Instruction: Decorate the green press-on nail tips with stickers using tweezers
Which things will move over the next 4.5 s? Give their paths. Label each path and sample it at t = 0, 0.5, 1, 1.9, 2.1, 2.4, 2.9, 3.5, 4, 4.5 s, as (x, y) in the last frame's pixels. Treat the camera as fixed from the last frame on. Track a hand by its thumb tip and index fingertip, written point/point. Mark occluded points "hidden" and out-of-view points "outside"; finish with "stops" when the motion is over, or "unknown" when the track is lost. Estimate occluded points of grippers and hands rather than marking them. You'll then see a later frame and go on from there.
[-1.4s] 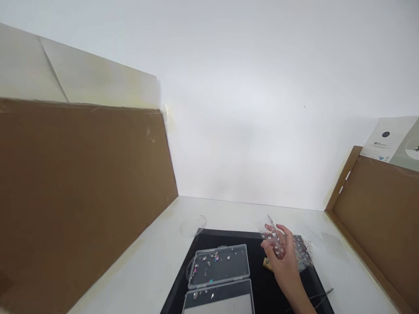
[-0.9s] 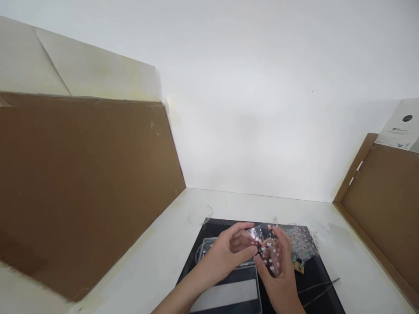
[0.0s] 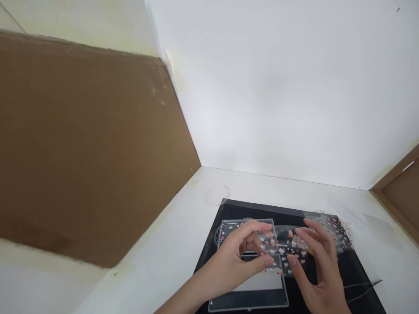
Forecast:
clear sticker sheet with white and red cartoon cats: (283, 250) (282, 249) (272, 257) (279, 273) (280, 279) (282, 279) (281, 268) (280, 263) (277, 265) (280, 262)
left hand: (274, 260)/(273, 231) (269, 256)/(271, 231) (277, 261)/(276, 243) (278, 277)/(282, 255) (277, 281)/(282, 258) (281, 290)/(282, 263) (276, 276)/(279, 260) (278, 272)/(280, 256) (278, 278)/(281, 260) (274, 267)/(278, 262)
right hand: (293, 252)/(293, 234) (299, 261)/(315, 236) (291, 267)/(300, 238) (294, 273)/(294, 250) (299, 278)/(295, 255) (300, 284)/(293, 267) (315, 245)/(307, 268) (306, 261)/(296, 258) (296, 263)/(290, 263) (292, 261)/(289, 262)

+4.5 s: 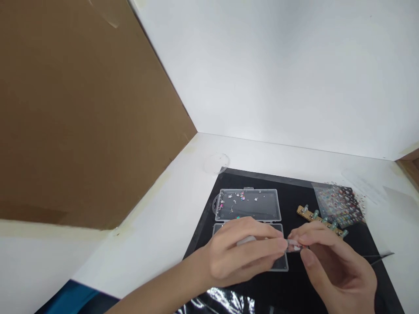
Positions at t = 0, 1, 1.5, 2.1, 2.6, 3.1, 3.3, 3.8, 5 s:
clear sticker sheet with white and red cartoon cats: (285, 245) (281, 249) (272, 249) (284, 256) (287, 259) (290, 282) (293, 267) (307, 246) (289, 243)
left hand: (277, 251)/(283, 245) (279, 252)/(283, 242) (290, 262)/(279, 244) (285, 268)/(280, 256) (280, 285)/(290, 276) (288, 272)/(287, 249) (285, 260)/(277, 236) (287, 268)/(265, 265) (287, 279)/(248, 282)
right hand: (300, 244)/(297, 248) (301, 245)/(296, 246) (298, 243)/(294, 249) (293, 255)/(289, 260) (297, 242)/(293, 252) (294, 241)/(295, 239) (291, 247)/(294, 239) (304, 257)/(293, 264) (286, 256)/(294, 261)

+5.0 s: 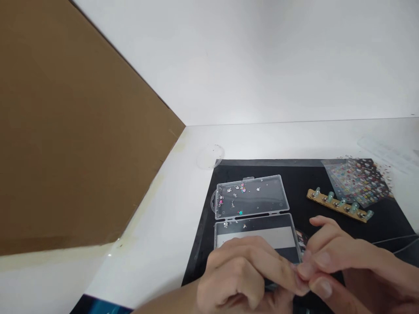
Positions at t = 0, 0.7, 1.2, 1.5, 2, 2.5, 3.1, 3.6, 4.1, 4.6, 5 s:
clear sticker sheet with white and red cartoon cats: (301, 249) (293, 252) (291, 252) (296, 234) (300, 198) (289, 207) (289, 205) (283, 199) (280, 196) (279, 193) (275, 193)
left hand: (303, 298)/(249, 310) (260, 228)/(230, 247) (257, 202)/(239, 212) (228, 194)/(257, 186) (267, 218)/(255, 192) (286, 270)/(282, 250) (277, 235)/(277, 242) (270, 221)/(269, 226) (268, 220)/(263, 226) (269, 215)/(268, 217) (270, 214)/(267, 219)
right hand: (298, 272)/(311, 277) (326, 218)/(318, 211) (335, 230)/(320, 215) (338, 223)/(332, 207) (327, 222)/(343, 211) (312, 242)/(328, 223) (314, 244)/(331, 227) (335, 231)/(324, 233) (329, 230)/(318, 234) (335, 219)/(311, 234) (338, 218)/(310, 226)

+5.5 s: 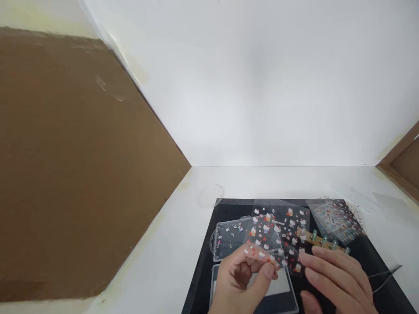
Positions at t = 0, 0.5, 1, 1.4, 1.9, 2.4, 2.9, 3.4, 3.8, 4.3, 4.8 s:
clear sticker sheet with white and red cartoon cats: (278, 234) (276, 246) (271, 252) (263, 259) (262, 264) (263, 264) (260, 264) (269, 259) (283, 225) stops
left hand: (271, 261)/(268, 268) (274, 286)/(278, 291) (275, 283)/(284, 284) (277, 283)/(284, 289) (284, 285)/(281, 289) (276, 278)/(276, 290) (273, 279)/(277, 291) (264, 283)/(266, 280) (259, 262)/(264, 267) (259, 258)/(265, 264) (266, 284)/(270, 280)
right hand: (298, 279)/(297, 272) (291, 280)/(295, 257) (297, 278)/(291, 276) (292, 284)/(284, 280) (289, 283)/(280, 286) (288, 286)/(282, 293) (283, 290)/(283, 298) (299, 286)/(287, 275) (292, 279)/(285, 263) (285, 291)/(280, 274) (285, 284)/(283, 263)

